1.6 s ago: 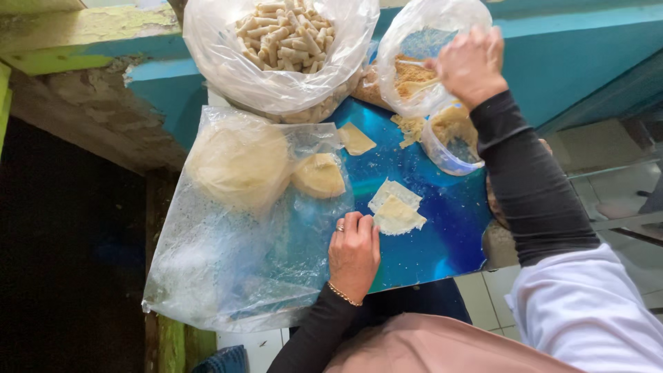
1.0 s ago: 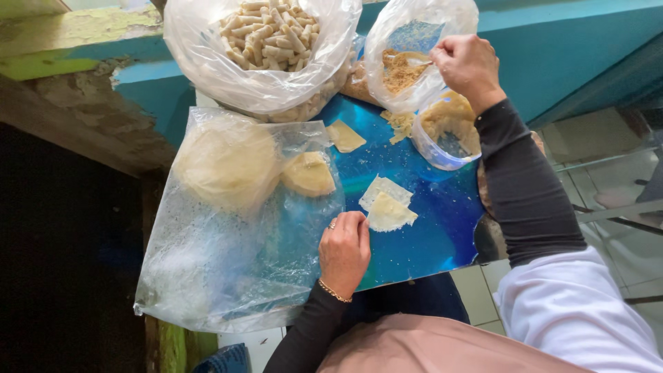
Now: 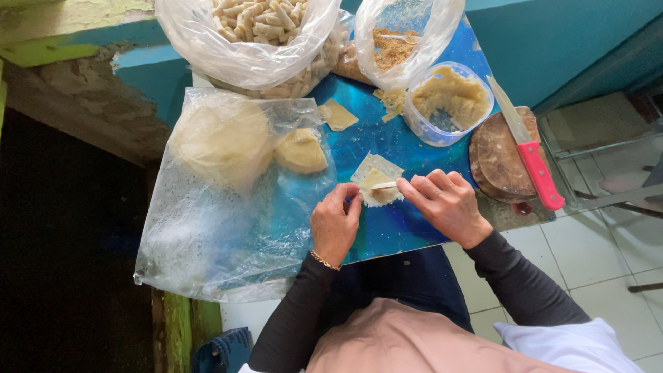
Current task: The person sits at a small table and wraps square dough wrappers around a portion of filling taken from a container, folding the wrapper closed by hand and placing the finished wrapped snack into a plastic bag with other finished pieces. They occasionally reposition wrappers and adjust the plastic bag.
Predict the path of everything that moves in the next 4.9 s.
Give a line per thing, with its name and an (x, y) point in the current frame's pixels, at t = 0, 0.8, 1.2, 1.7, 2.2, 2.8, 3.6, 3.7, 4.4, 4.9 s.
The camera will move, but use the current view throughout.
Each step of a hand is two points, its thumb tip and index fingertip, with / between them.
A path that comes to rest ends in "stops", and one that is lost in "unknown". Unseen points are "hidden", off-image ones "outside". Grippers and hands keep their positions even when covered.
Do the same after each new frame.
small white plastic spoon: (384, 186) (390, 191) (391, 194) (384, 185) (424, 95) (401, 40) stops
pale yellow dough wrapper: (379, 191) (379, 191) (379, 191) (379, 191) (379, 191) (379, 191) (381, 185) (382, 185) (386, 195) (385, 203)
left hand: (359, 195)/(355, 191) (359, 193)/(355, 188) (355, 190)/(353, 186) (355, 190)/(353, 184) (358, 190)/(352, 182) (356, 193)/(353, 185) (362, 191)/(354, 187) (364, 191)/(356, 190) (370, 193)/(365, 190) (374, 208)/(371, 200)
right hand: (416, 194)/(399, 180) (419, 193)/(404, 182) (414, 190)/(401, 184) (407, 180)/(393, 172) (443, 89)/(446, 84) (397, 189)/(405, 180) (404, 183)/(406, 171) (404, 183)/(406, 171) (407, 192)/(409, 181) (399, 208)/(399, 191)

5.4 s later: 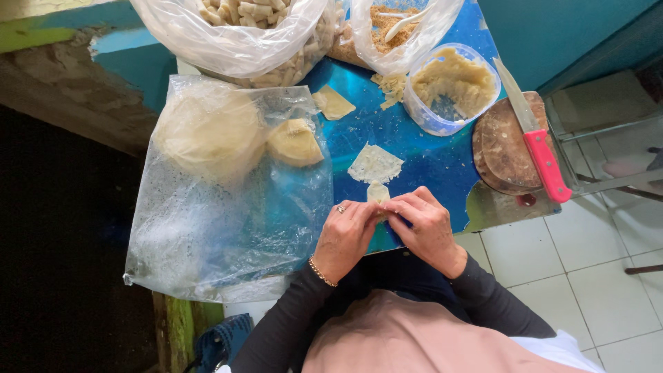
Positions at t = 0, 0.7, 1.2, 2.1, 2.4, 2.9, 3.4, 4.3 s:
small white plastic spoon: (400, 26) (400, 26) (400, 26) (400, 26) (400, 26) (400, 26) (400, 26) (386, 24)
pale yellow dough wrapper: (378, 201) (377, 201) (379, 199) (382, 200) (380, 197) (379, 188) (357, 91) hidden
left hand: (375, 219)/(377, 208) (376, 211)/(371, 208) (370, 198)/(366, 193) (375, 204)/(374, 203) (374, 206)/(375, 202) (371, 194)/(372, 191) (353, 196)/(361, 174) (351, 199)/(358, 176)
right hand: (388, 213)/(385, 206) (383, 212)/(385, 205) (387, 208)/(383, 201) (385, 211)/(387, 203) (387, 205)/(384, 192) (382, 200)/(382, 185) (370, 91)/(370, 83) (404, 19)/(410, 27)

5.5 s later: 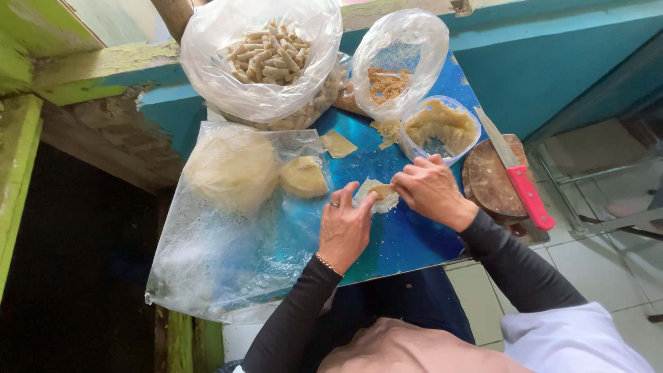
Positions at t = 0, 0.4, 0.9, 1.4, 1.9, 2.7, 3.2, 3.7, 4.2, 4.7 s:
small white plastic spoon: (385, 189) (384, 189) (387, 189) (395, 68) (384, 94) stops
left hand: (367, 214)/(374, 194) (369, 215)/(376, 196) (360, 213)/(367, 196) (358, 213)/(363, 195) (351, 205)/(348, 202) (368, 214)/(371, 195) (370, 201)/(367, 198) (367, 190)/(361, 181) (367, 195)/(366, 193) (371, 214)/(366, 208)
right hand: (394, 188)/(400, 188) (403, 183)/(401, 183) (407, 184)/(399, 181) (401, 56)/(405, 58) (389, 196)/(396, 188) (385, 214)/(383, 195) (376, 199)/(378, 194) (378, 203)/(378, 193) (376, 191)/(376, 186) (379, 208)/(381, 203)

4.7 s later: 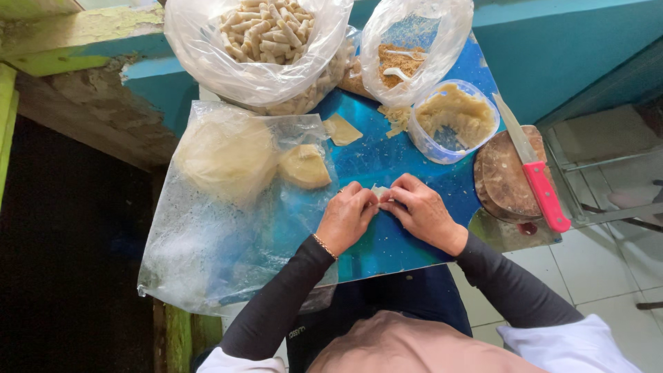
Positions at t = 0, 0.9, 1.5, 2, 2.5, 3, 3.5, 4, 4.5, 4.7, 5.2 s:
thin whitish dough wrapper: (379, 195) (370, 185) outside hidden hidden hidden hidden hidden hidden hidden hidden
square dough wrapper: (341, 130) (341, 130) (341, 130) (334, 124) (347, 147) (368, 163) (357, 155) (359, 156) (315, 145) (341, 153) (375, 170)
left hand: (376, 209)/(372, 203) (357, 178)/(361, 170) (306, 156)/(304, 145) (316, 158)/(319, 152) (341, 158)/(346, 154) (352, 157)/(367, 159) (354, 165)/(360, 165) (356, 167)/(357, 160) (314, 154)/(314, 146) (333, 161)/(339, 153) (358, 173)/(365, 172)
right hand: (386, 204)/(388, 198) (378, 203)/(375, 179) (304, 7)/outside (337, 132)/(340, 129) (355, 176)/(356, 167) (367, 170)/(369, 162) (364, 177)/(372, 166) (381, 160)/(375, 158) (385, 187)/(375, 181) (386, 178)/(375, 174) (379, 172)/(377, 169)

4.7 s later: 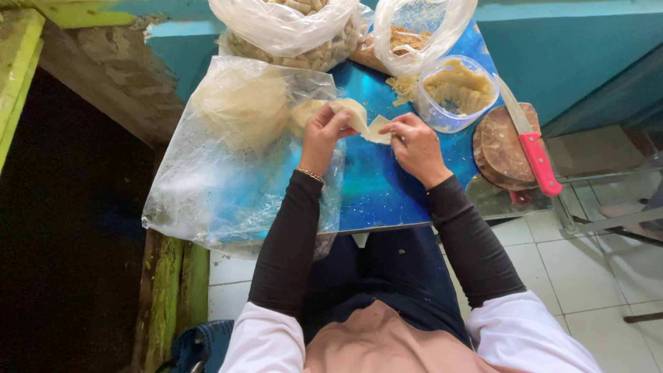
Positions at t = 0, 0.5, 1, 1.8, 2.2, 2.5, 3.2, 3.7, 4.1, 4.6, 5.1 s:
square dough wrapper: (350, 114) (381, 132) (377, 131) (386, 138) (384, 143) (387, 138) (393, 134) (389, 135) (393, 132) (399, 124) (389, 140)
left hand: (343, 113)/(350, 107) (366, 127)/(373, 128) (371, 126)/(369, 123) (376, 138)/(378, 134) (373, 134)/(375, 132) (379, 141)/(380, 125) (388, 138)/(381, 134) (378, 132)/(380, 131) (370, 128)/(373, 129) (368, 130)/(374, 129) (370, 142)/(373, 140)
right hand: (393, 132)/(383, 128) (387, 125)/(384, 124) (391, 131)/(384, 127) (400, 129)/(393, 132) (392, 135)/(390, 139) (396, 131)/(390, 132) (398, 129)/(392, 124) (398, 129)/(392, 124) (407, 123)/(402, 117) (409, 120)/(405, 111) (394, 155)/(385, 143)

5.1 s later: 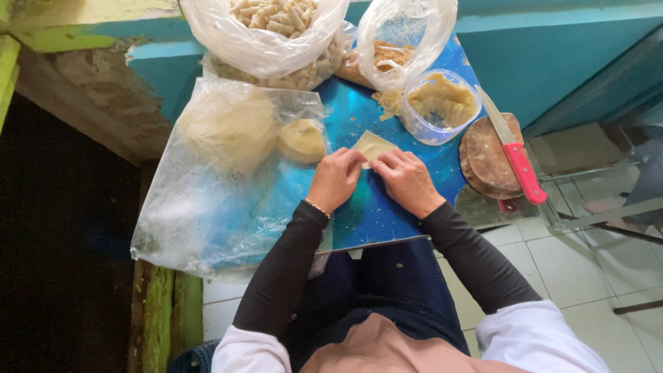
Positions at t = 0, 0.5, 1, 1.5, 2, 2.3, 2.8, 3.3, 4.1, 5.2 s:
left hand: (358, 162)/(361, 159) (361, 170)/(369, 160) (360, 165)/(373, 151) (360, 170)/(369, 154) stops
right hand: (382, 173)/(373, 162) (377, 178)/(373, 164) (447, 130)/(446, 115) (404, 148)/(387, 127) (384, 176)/(378, 127) (379, 185)/(370, 136) (378, 180)/(372, 135) (427, 132)/(434, 127) (412, 134)/(430, 116) (390, 134)/(378, 122)

